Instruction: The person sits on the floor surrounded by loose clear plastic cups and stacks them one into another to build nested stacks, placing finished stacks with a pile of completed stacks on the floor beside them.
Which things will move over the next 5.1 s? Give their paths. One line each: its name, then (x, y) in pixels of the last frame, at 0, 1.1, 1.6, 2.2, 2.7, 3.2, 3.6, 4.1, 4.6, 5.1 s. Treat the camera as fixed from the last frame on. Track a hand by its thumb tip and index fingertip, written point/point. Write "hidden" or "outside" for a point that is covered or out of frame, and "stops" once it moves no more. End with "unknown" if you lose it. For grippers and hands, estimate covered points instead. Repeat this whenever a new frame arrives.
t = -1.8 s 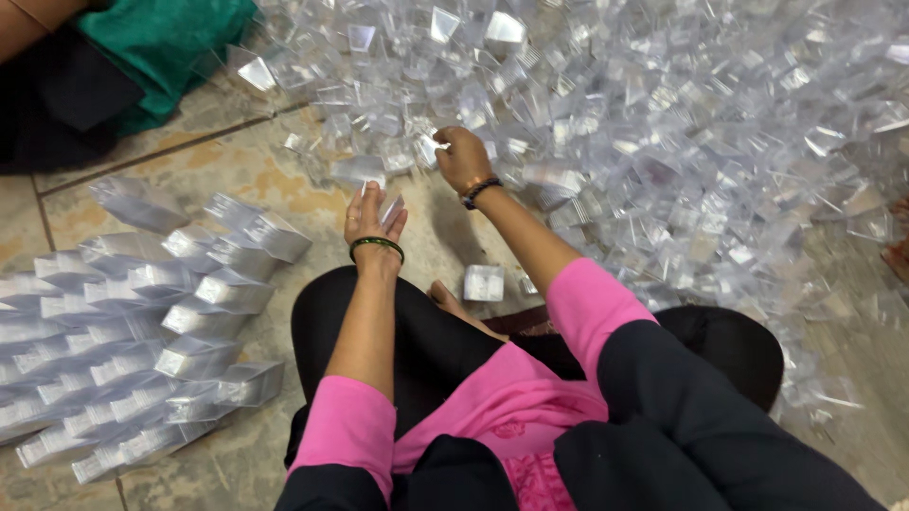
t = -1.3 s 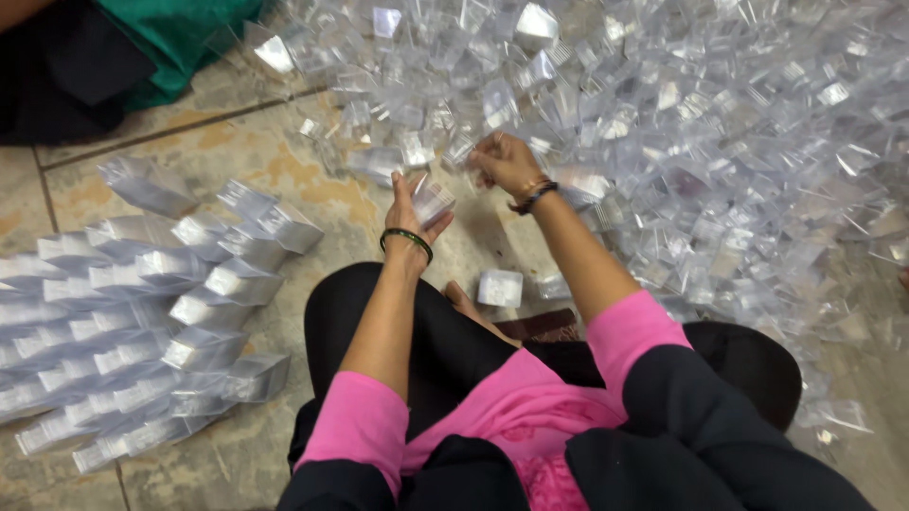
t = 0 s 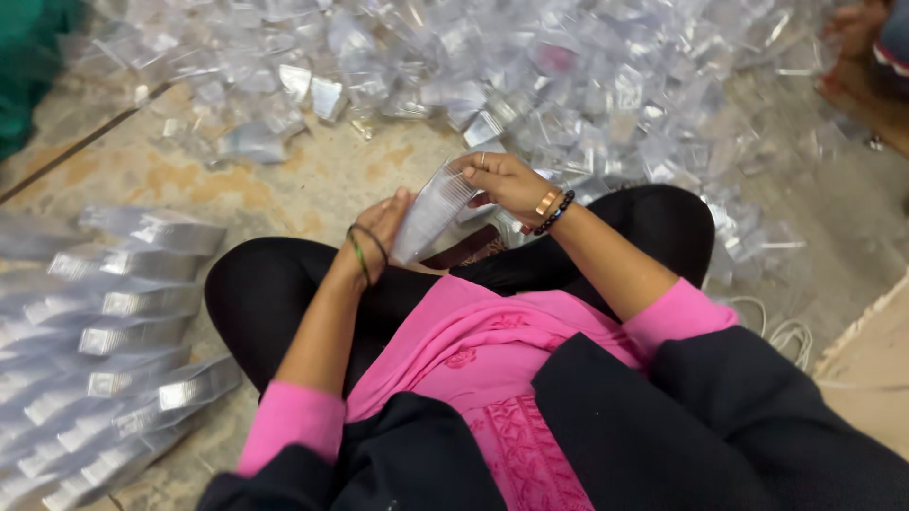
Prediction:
tall stack of clear plastic cups: (438, 209) (433, 262) (430, 265) (418, 263) (424, 288) (421, 283) (422, 292) stops
left hand: (404, 190)/(425, 202) (389, 253)/(438, 247) (383, 250)/(424, 239) (378, 250)/(425, 241) (389, 252)/(430, 249) (388, 252)/(431, 254) (391, 255)/(432, 252) (393, 256)/(428, 255) (398, 260)/(438, 263) (401, 260)/(427, 265)
right hand: (464, 171)/(449, 169) (476, 198)/(442, 193) (454, 216)/(451, 216) (450, 228)/(433, 202) (452, 253)/(448, 234) (453, 248)/(440, 219) (456, 264)/(442, 237) (453, 262)/(444, 239) (457, 270)/(445, 246) (460, 260)/(451, 237)

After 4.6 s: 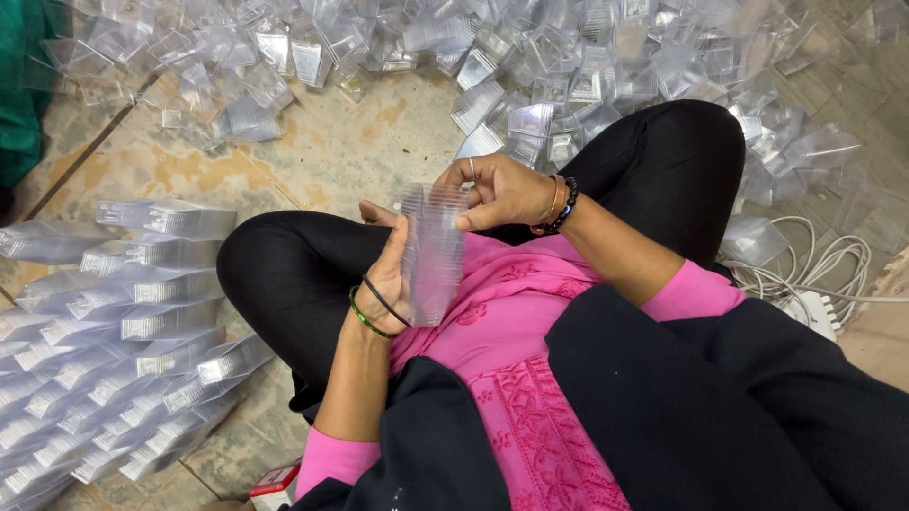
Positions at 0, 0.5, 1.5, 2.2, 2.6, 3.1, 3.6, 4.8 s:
tall stack of clear plastic cups: (433, 254) (432, 250) (372, 203) (449, 294) (459, 308) (461, 309) (442, 329) (469, 275)
left hand: (400, 221)/(442, 220) (403, 221)/(431, 222) (316, 181)/(368, 162) (411, 230)/(459, 240) (436, 244)/(473, 252) (440, 241)/(480, 249) (415, 278)/(449, 259) (471, 243)/(453, 203)
right hand: (461, 224)/(445, 200) (463, 213)/(451, 190) (476, 264)/(459, 226) (469, 211)/(447, 204) (502, 237)/(483, 243) (489, 261)/(458, 234) (609, 211)/(613, 181) (453, 223)/(459, 220)

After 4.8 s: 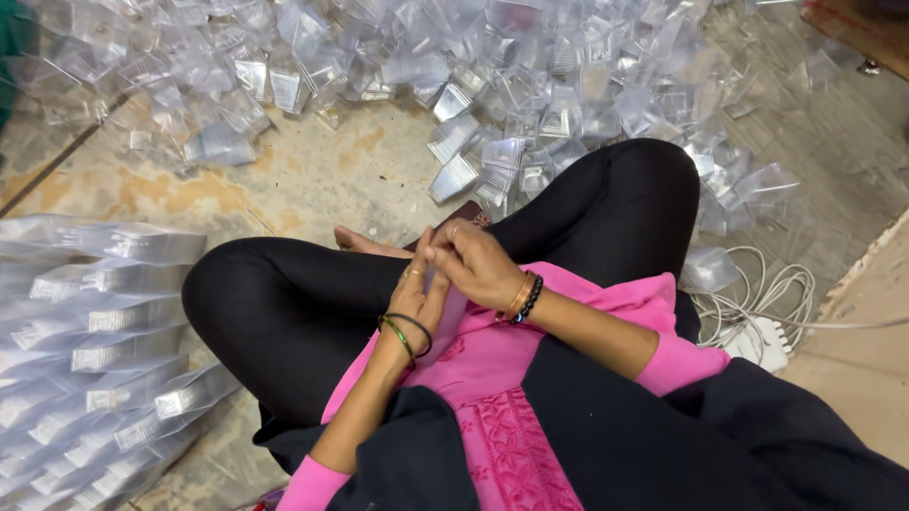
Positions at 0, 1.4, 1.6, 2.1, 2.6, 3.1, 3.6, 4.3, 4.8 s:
tall stack of clear plastic cups: (445, 301) (397, 267) (404, 266) (431, 267) (368, 224) (377, 219) (340, 206) (100, 240) (106, 236)
clear plastic cup: hidden (488, 189) (459, 201) (448, 221) hidden hidden hidden hidden hidden
left hand: (446, 269)/(429, 229) (373, 223)/(395, 210) (396, 218)/(405, 201) (426, 232)/(426, 207) (319, 196)/(349, 166) (324, 201)/(336, 169) (330, 153)/(347, 152) (240, 230)/(210, 216) (202, 86)/(141, 99)
right hand: (429, 250)/(434, 247) (482, 159)/(484, 164) (477, 186)/(471, 185) (453, 205)/(451, 200) (412, 261)/(400, 221) (409, 259)/(419, 203) (408, 271)/(403, 221) (438, 261)/(431, 235) (439, 260)/(428, 234)

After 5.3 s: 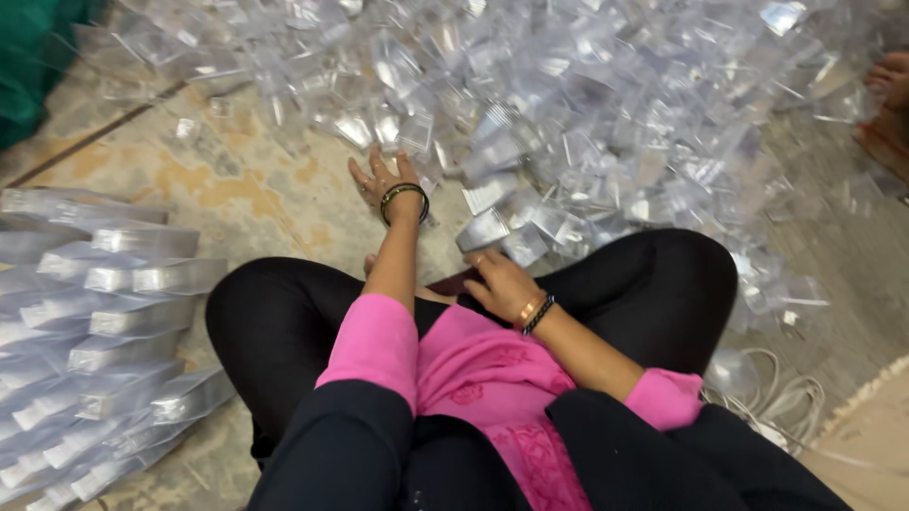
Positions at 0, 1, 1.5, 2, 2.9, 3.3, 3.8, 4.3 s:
bluish stack of clear plastic cups: (308, 173) (391, 214) stops
short stack of clear plastic cups: (730, 373) (730, 373) (730, 373) (730, 373) (730, 373) (730, 373) (730, 373) (706, 359)
left hand: (407, 138)/(369, 127) (453, 201)/(447, 130) (563, 232)/(534, 249) (627, 215)/(563, 225) (465, 62)/(516, 83) (494, 102)/(478, 105) (495, 152)/(466, 134) (503, 180)/(483, 159)
right hand: (468, 283)/(468, 257) (478, 178)/(529, 104) (800, 293)/(787, 322) (736, 214)/(698, 221) (565, 38)/(579, 25) (703, 267)/(734, 275) (660, 281)/(669, 273) (688, 251)/(711, 232)

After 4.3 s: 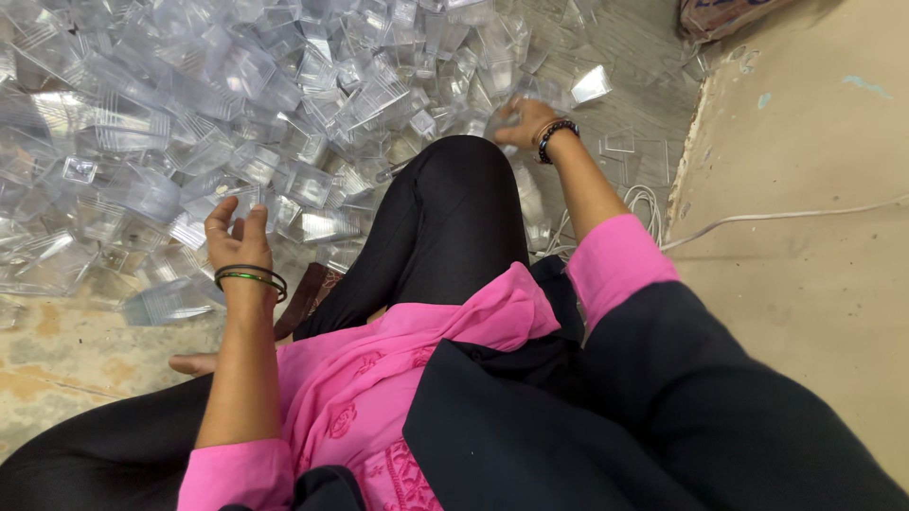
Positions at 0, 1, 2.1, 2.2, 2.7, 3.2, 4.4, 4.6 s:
short stack of clear plastic cups: (542, 226) (527, 223) (563, 200) stops
left hand: (258, 194)/(230, 184) (227, 230)/(199, 221) (277, 225)/(247, 206) (278, 222)/(250, 205) (383, 204)/(364, 172) (338, 222)/(256, 171) (309, 250)/(209, 239) (320, 249)/(217, 240)
right hand: (487, 141)/(498, 111) (519, 247)/(528, 189) (605, 128)/(616, 127) (625, 105)/(631, 107) (481, 62)/(526, 27) (403, 64)/(410, 28) (452, 104)/(437, 108) (435, 112)/(416, 103)

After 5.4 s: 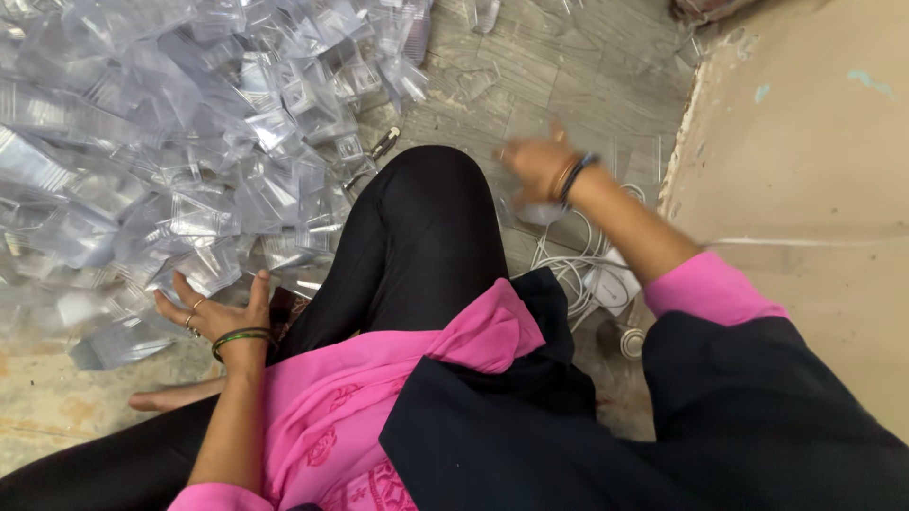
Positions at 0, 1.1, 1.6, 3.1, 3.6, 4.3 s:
short stack of clear plastic cups: (540, 210) (540, 210) hidden (537, 185) (543, 183) hidden
few nested clear plastic cups: hidden (529, 157) (396, 328) (241, 336) (239, 329) (220, 342)
left hand: (270, 266)/(166, 269) (274, 272)/(204, 243) (401, 299)/(411, 270) (218, 315)/(219, 301) (211, 309)/(213, 299) (191, 336)/(197, 301)
right hand: (521, 206)/(503, 160) (536, 157)/(533, 152) (474, 209)/(481, 185) (517, 182)/(563, 173) (516, 185)/(556, 175) (465, 37)/(480, 16)

